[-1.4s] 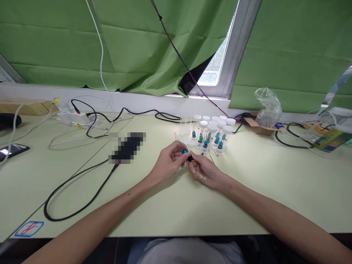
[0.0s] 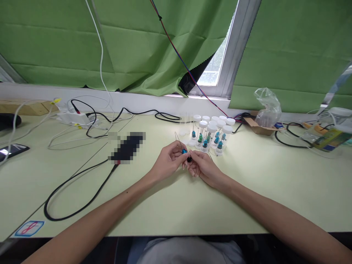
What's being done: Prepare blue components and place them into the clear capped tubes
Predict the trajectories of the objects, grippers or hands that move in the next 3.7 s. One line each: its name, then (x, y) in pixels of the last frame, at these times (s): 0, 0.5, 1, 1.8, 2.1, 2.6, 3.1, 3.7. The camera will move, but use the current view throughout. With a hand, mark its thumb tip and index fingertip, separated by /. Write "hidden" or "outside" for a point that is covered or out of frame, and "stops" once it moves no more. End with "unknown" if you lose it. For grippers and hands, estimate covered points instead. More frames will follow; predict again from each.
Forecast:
right hand: (189, 149)/(187, 162) (188, 155)/(188, 157) (187, 154)/(188, 159) (189, 152)/(183, 163) (188, 152)/(183, 164) (188, 152)/(182, 166) stops

